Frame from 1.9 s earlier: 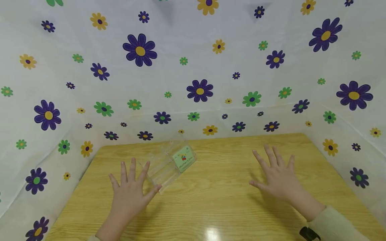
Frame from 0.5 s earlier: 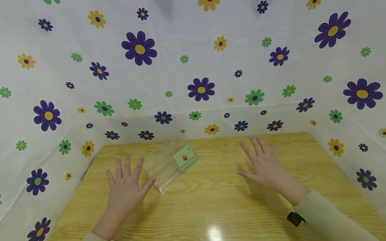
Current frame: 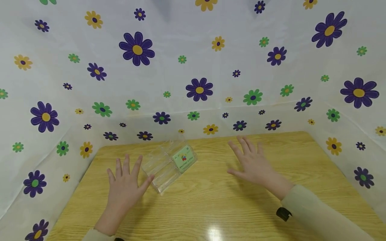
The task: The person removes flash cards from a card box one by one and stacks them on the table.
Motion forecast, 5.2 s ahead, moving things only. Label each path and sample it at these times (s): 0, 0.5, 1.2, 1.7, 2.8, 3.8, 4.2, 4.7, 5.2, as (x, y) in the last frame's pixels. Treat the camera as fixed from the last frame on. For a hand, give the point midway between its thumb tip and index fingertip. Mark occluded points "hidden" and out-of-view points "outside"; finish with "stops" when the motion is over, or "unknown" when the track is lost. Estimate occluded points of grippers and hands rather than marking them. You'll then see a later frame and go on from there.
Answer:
clear plastic card box: (168, 165) (168, 165) (168, 165) (168, 165) (168, 165) (168, 165) (169, 165) (174, 163) (179, 161)
green Mother's Day flash card: (184, 158) (184, 158) (184, 158) (184, 158) (184, 158) (183, 159) (184, 159) (188, 158) (194, 160)
right hand: (220, 153) (211, 153) (200, 153) (193, 152) (185, 150) unknown

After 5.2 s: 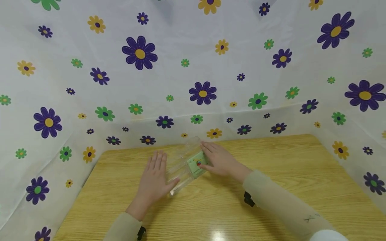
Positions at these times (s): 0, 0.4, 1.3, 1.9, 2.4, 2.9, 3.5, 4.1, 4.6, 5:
clear plastic card box: (182, 165) (188, 167) (200, 172) (206, 173) (210, 174) (213, 175) (215, 177) stops
green Mother's Day flash card: (198, 165) (203, 167) (214, 174) (219, 178) (223, 182) (225, 183) (228, 185) (231, 187) stops
left hand: (168, 163) (172, 164) (181, 166) (186, 164) (191, 164) (195, 167) (197, 168) stops
right hand: (194, 153) (201, 157) (209, 152) (218, 156) (222, 159) (227, 162) (230, 163) (231, 165) stops

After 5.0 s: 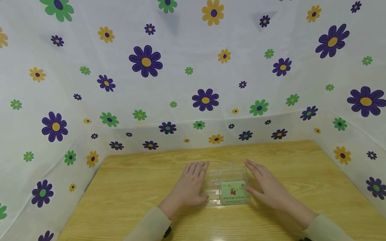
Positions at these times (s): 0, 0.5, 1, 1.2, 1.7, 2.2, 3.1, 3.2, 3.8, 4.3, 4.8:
right hand: (235, 170) (240, 168) (241, 169) (240, 170) (238, 175) (237, 178) (235, 180) (235, 180) (234, 179) (235, 177) (236, 173)

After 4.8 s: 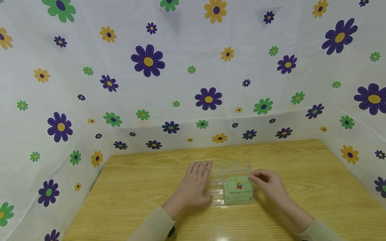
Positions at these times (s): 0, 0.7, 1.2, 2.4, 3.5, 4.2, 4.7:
green Mother's Day flash card: (240, 187) (243, 182) (247, 178) (263, 175) (271, 181) (274, 189) (272, 190)
right hand: (240, 173) (244, 167) (248, 165) (262, 161) (267, 167) (268, 171) (269, 174)

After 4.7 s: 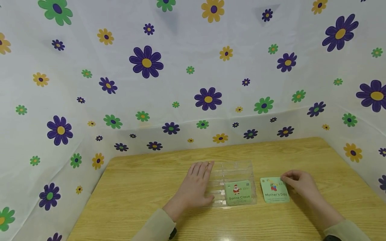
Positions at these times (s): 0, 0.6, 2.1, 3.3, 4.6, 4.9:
green Mother's Day flash card: (274, 190) (274, 193) (270, 197) stops
right hand: (271, 174) (271, 174) (266, 170) (253, 173) (241, 179) (240, 180)

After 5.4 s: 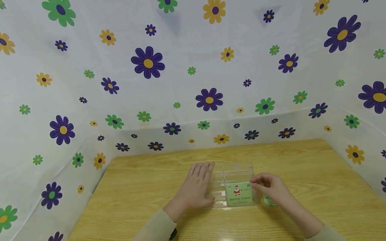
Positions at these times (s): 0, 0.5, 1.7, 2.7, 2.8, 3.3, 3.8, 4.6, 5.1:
green Santa Claus flash card: (239, 193) (239, 194) (239, 194) (240, 193) (241, 193) (241, 190) (244, 186) (251, 180) (256, 178)
right hand: (241, 180) (241, 180) (240, 181) (241, 179) (242, 179) (243, 177) (245, 173) (252, 166) (257, 164)

